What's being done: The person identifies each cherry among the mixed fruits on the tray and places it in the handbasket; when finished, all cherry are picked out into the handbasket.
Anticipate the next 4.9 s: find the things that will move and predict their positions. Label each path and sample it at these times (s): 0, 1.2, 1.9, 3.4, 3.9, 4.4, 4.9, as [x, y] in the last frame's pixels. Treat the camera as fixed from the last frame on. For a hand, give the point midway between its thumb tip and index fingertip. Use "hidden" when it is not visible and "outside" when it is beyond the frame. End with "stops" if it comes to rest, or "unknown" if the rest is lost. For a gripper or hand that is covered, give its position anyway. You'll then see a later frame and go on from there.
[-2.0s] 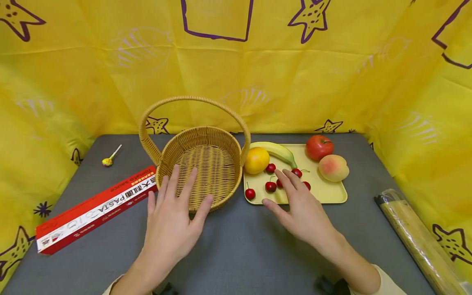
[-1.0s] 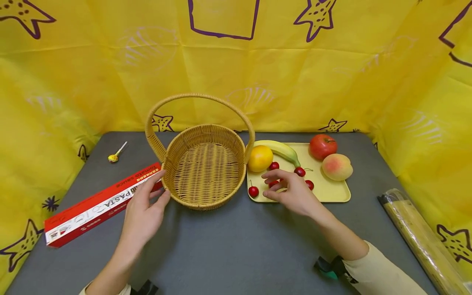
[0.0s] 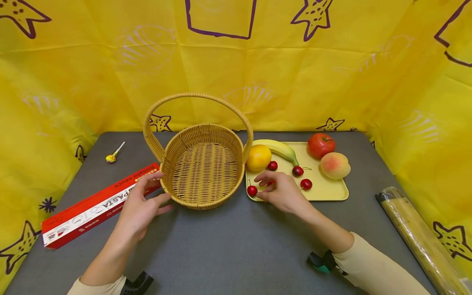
red cherry: [252, 191] [252, 189] [251, 189] [247, 179] [236, 174] [218, 167] [200, 161]
right hand: [254, 190] [249, 192] [248, 191] [244, 181] [233, 177] [214, 170] [195, 163]

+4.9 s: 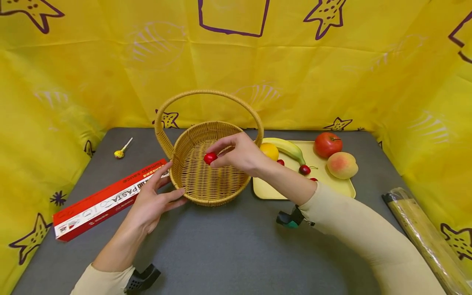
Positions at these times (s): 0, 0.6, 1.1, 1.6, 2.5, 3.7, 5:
red cherry: [210, 158] [197, 154] [192, 157] [189, 158] [185, 160] [188, 172] [189, 174]
right hand: [206, 161] [193, 157] [189, 159] [186, 160] [181, 161] [185, 170] [194, 167]

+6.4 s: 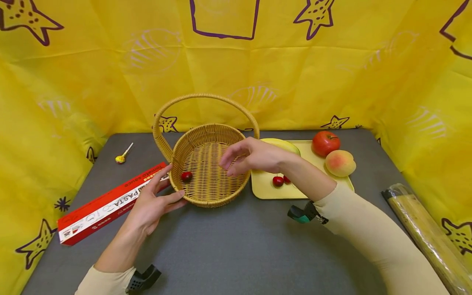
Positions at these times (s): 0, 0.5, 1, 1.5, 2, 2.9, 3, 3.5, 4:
right hand: [223, 171] [237, 174] [256, 169] [279, 160] [283, 164] [278, 174] [277, 175] [276, 177] [274, 182]

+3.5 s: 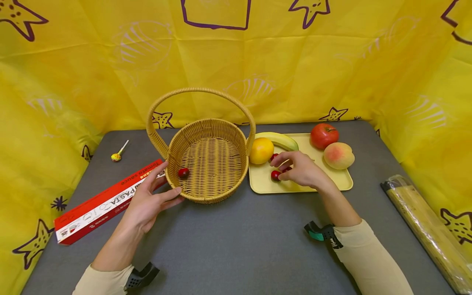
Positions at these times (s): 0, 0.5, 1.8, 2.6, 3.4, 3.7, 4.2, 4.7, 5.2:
red cherry: [276, 175] [275, 176] [274, 174] [273, 172] [265, 171] [259, 170] [237, 165] [216, 157] [206, 148]
right hand: [274, 172] [272, 177] [271, 177] [270, 174] [262, 172] [255, 172] [233, 167] [212, 158] [201, 149]

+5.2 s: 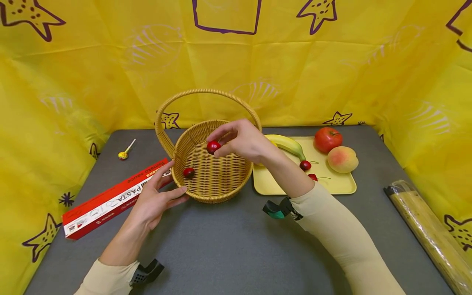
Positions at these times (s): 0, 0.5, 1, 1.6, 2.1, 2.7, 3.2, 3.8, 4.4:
red cherry: [213, 147] [204, 137] [199, 134] [193, 140] [192, 149] [192, 155] [192, 161] stops
right hand: [208, 149] [199, 138] [195, 136] [188, 141] [189, 150] [188, 156] [187, 158] [187, 155] [186, 154]

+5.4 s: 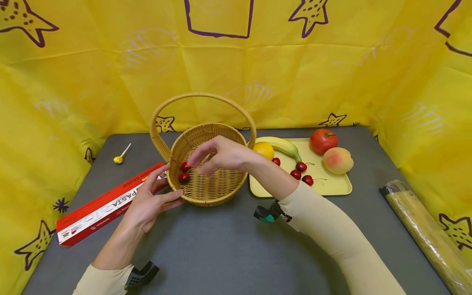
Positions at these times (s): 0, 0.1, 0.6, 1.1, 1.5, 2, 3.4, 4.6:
right hand: [190, 170] [193, 172] [212, 178] [234, 180] [259, 171] [284, 160] [278, 157] [273, 163]

